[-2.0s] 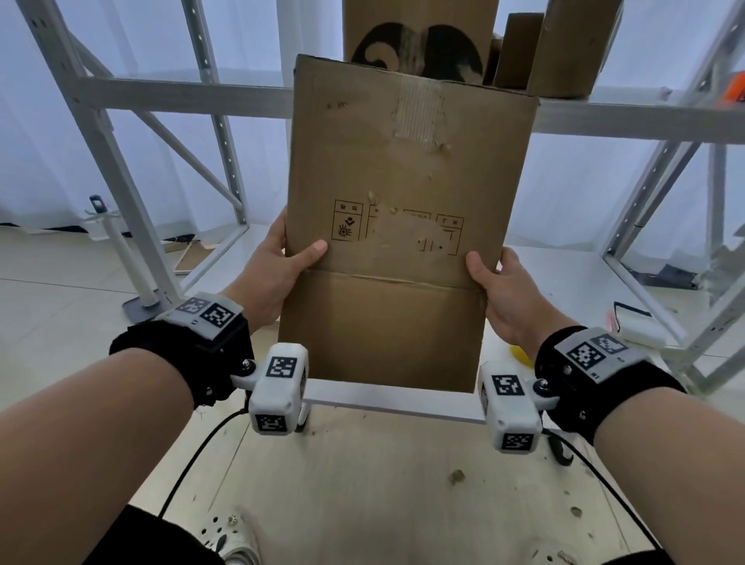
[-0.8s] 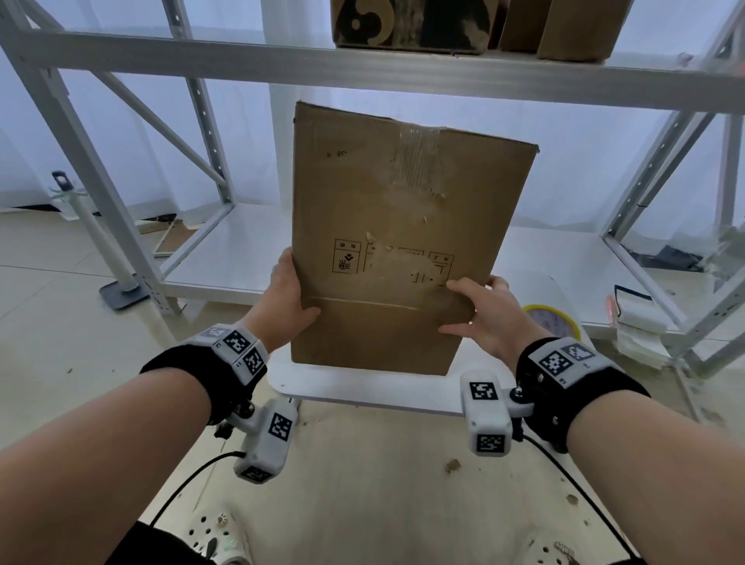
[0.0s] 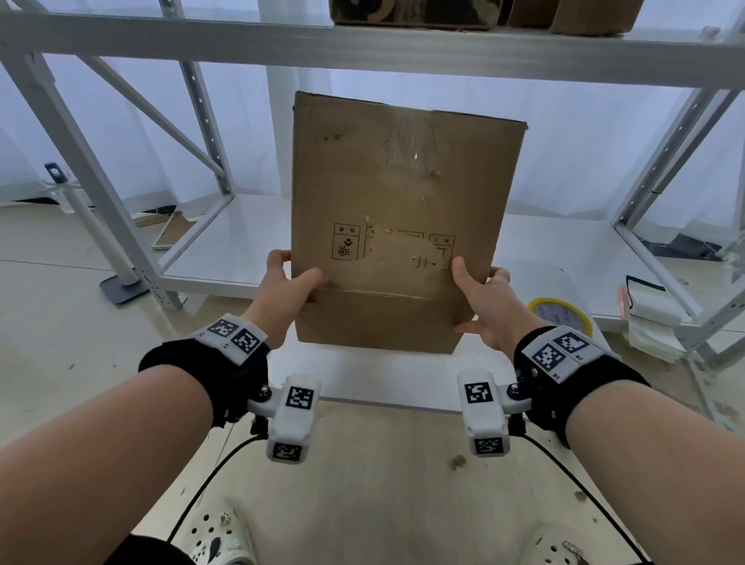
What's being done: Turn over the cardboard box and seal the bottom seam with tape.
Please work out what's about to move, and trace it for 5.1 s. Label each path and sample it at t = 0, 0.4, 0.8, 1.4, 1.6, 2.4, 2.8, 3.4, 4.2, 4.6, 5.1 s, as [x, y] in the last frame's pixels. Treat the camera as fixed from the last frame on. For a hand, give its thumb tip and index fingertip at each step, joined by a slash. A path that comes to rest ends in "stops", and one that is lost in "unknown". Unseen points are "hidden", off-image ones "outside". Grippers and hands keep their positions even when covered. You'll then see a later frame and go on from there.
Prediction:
large brown cardboard box: [396, 224] [385, 236] [385, 236] [374, 240] [368, 255] [382, 257] stops
yellow tape roll: [559, 319] [559, 319] [559, 319] [559, 319] [559, 319] [559, 319] [559, 319] [559, 319] [576, 328] [569, 343] [503, 359]
left hand: [324, 271]/[304, 256] [312, 284]/[293, 278] [300, 259]/[295, 287] [324, 317]/[308, 319] [270, 205]/[253, 195] [410, 256]/[398, 224] [392, 317]/[373, 259] [422, 297]/[415, 224] [530, 339]/[543, 332] [551, 348]/[545, 336] [503, 338]/[484, 332]
right hand: [455, 258]/[474, 270] [448, 295]/[464, 295] [448, 289]/[452, 296] [450, 311]/[474, 275] [446, 230]/[495, 173] [468, 231]/[455, 220] [469, 233]/[457, 220] [511, 240]/[510, 230] [576, 380]/[587, 362] [574, 344]/[553, 323] [520, 308]/[514, 312]

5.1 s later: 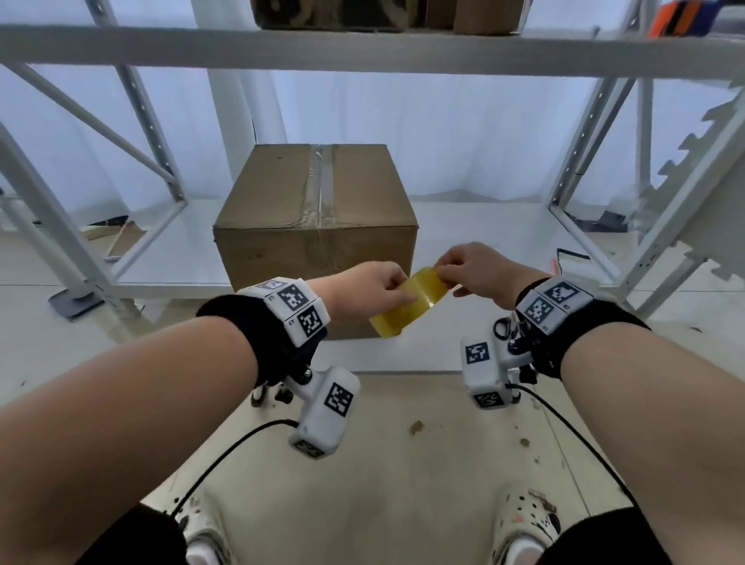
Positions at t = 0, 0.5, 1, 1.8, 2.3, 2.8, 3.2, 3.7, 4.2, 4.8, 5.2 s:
large brown cardboard box: [318, 233] [318, 233] [318, 233] [318, 233] [318, 233] [318, 233] [318, 233] [318, 233] [320, 234] [337, 227] [333, 229]
yellow tape roll: [409, 302] [335, 270] [326, 290] [340, 320] [329, 313] [314, 299] [308, 295] [287, 279] [345, 278] [345, 266] [326, 273]
left hand: [417, 290]/[406, 290] [363, 214]/[353, 214] [346, 238]/[344, 240] [353, 268]/[348, 278] [346, 266]/[341, 263] [331, 235]/[315, 247] [314, 225]/[307, 236] [275, 197]/[276, 194] [253, 246]/[229, 194] [274, 207]/[276, 229] [279, 232]/[272, 234]
right hand: [436, 268]/[434, 273] [367, 210]/[369, 213] [346, 225]/[345, 230] [334, 251]/[336, 259] [330, 253]/[327, 258] [338, 218]/[313, 195] [306, 264]/[327, 236] [288, 221]/[289, 226] [334, 219]/[335, 231] [308, 219]/[313, 228] [282, 226]/[287, 233]

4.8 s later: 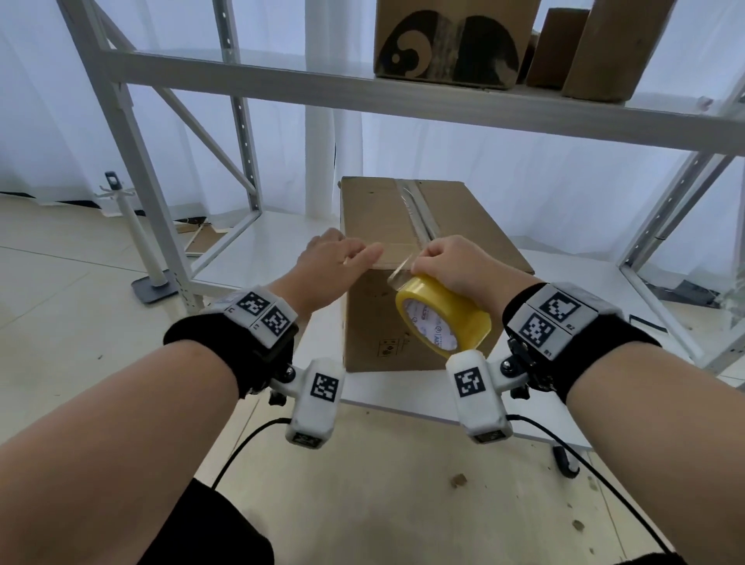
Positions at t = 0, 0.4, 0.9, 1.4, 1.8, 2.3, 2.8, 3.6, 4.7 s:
yellow tape roll: [441, 315] [424, 318] [396, 327] [423, 279] [430, 262] [433, 241] [436, 240] [407, 247] [406, 248]
left hand: [383, 247]/[374, 265] [383, 272]/[373, 271] [363, 263]/[356, 271] [357, 237]/[352, 251] [334, 212]/[335, 230] [327, 233]/[324, 245] [325, 243]/[325, 252] [314, 250]/[309, 263] [322, 275]/[317, 288]
right hand: [409, 262]/[410, 270] [385, 266]/[387, 272] [354, 294]/[380, 256] [396, 220]/[407, 228] [397, 199]/[441, 227] [382, 224]/[415, 208] [394, 203]/[411, 199] [361, 234]/[385, 225] [355, 232]/[379, 224]

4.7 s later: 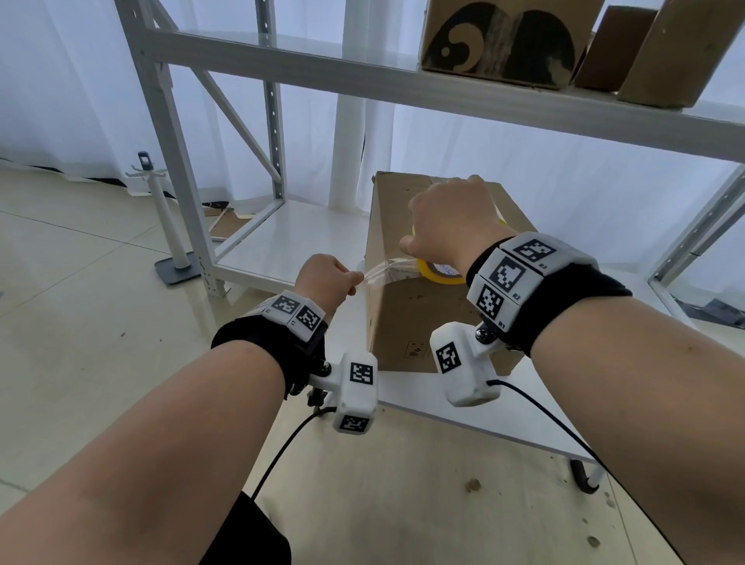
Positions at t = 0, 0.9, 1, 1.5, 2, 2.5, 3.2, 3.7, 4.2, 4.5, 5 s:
yellow tape roll: [452, 250] [451, 254] [451, 254] [450, 253] [457, 240] [458, 238] [457, 238] [455, 236] [455, 236] [457, 237] [463, 239]
left hand: [360, 272]/[355, 285] [380, 283]/[368, 303] [379, 286]/[368, 306] [373, 285]/[386, 291] [372, 284]/[394, 281] [373, 282]/[396, 281] [391, 289]/[403, 245] [399, 295]/[396, 253] [402, 285]/[397, 256] [404, 275]/[404, 257] [409, 286]/[402, 265]
right hand: [401, 231]/[426, 224] [402, 231]/[427, 224] [402, 232]/[426, 223] [402, 232]/[427, 223] [422, 215]/[444, 195] [429, 210]/[455, 186] [431, 209]/[456, 189] [431, 207]/[456, 187] [432, 206]/[456, 187] [434, 208]/[459, 190] [437, 205]/[468, 190]

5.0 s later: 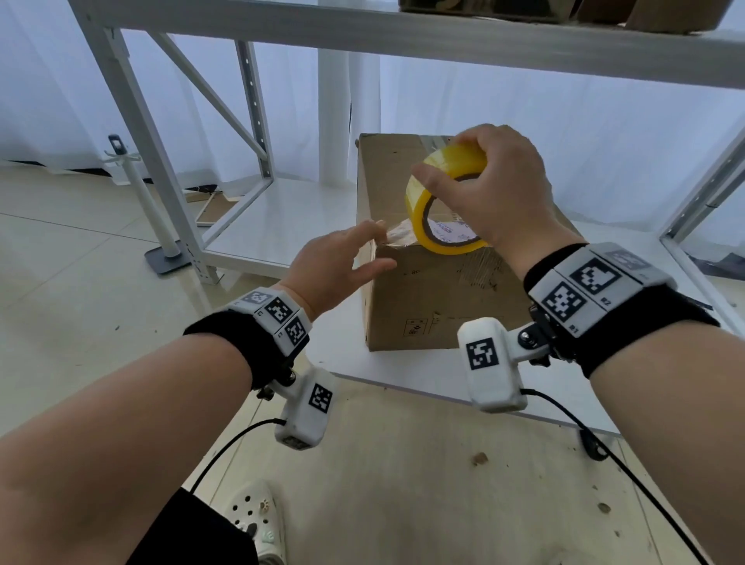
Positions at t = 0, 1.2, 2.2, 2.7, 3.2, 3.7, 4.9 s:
large brown cardboard box: [452, 240] [452, 240] [452, 240] [452, 240] [452, 240] [436, 239] [446, 243]
yellow tape roll: [451, 200] [495, 205] [503, 204] [500, 209] [501, 209] [460, 210] [499, 214]
left hand: [394, 258]/[387, 235] [384, 245]/[395, 225] [377, 248]/[390, 221] [408, 240]/[416, 214] [409, 246]/[409, 217] [385, 235]/[392, 211] [434, 261]/[430, 212]
right hand: [417, 161]/[455, 143] [449, 179]/[494, 145] [459, 181]/[499, 156] [451, 190]/[493, 155] [452, 193]/[491, 154] [427, 172]/[460, 162] [460, 175]/[479, 161]

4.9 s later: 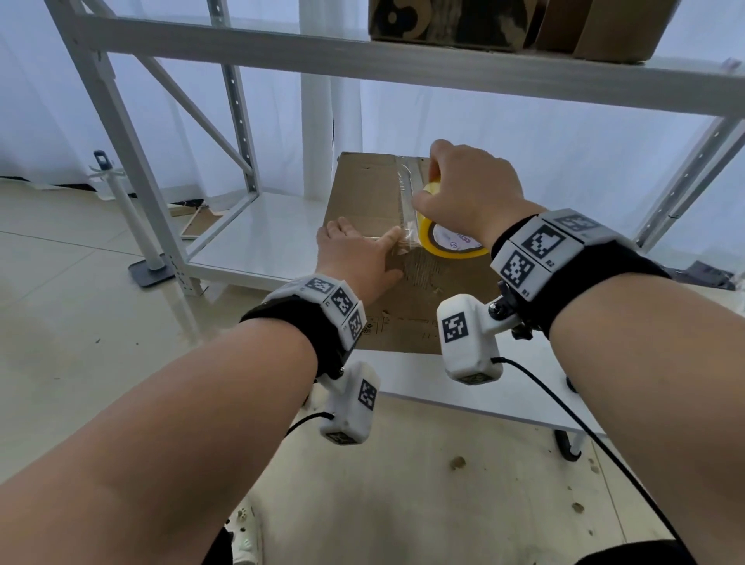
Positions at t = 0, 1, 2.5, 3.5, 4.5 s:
yellow tape roll: [454, 222] [464, 219] [477, 211] [474, 212] [507, 213]
left hand: [399, 268]/[397, 222] [364, 261]/[355, 219] [410, 265]/[407, 224] [416, 261]/[416, 224] [435, 269]/[433, 232]
right hand: [417, 187]/[434, 175] [426, 184]/[440, 177] [461, 168]/[505, 153] [457, 178]/[502, 164] [481, 187]/[534, 164]

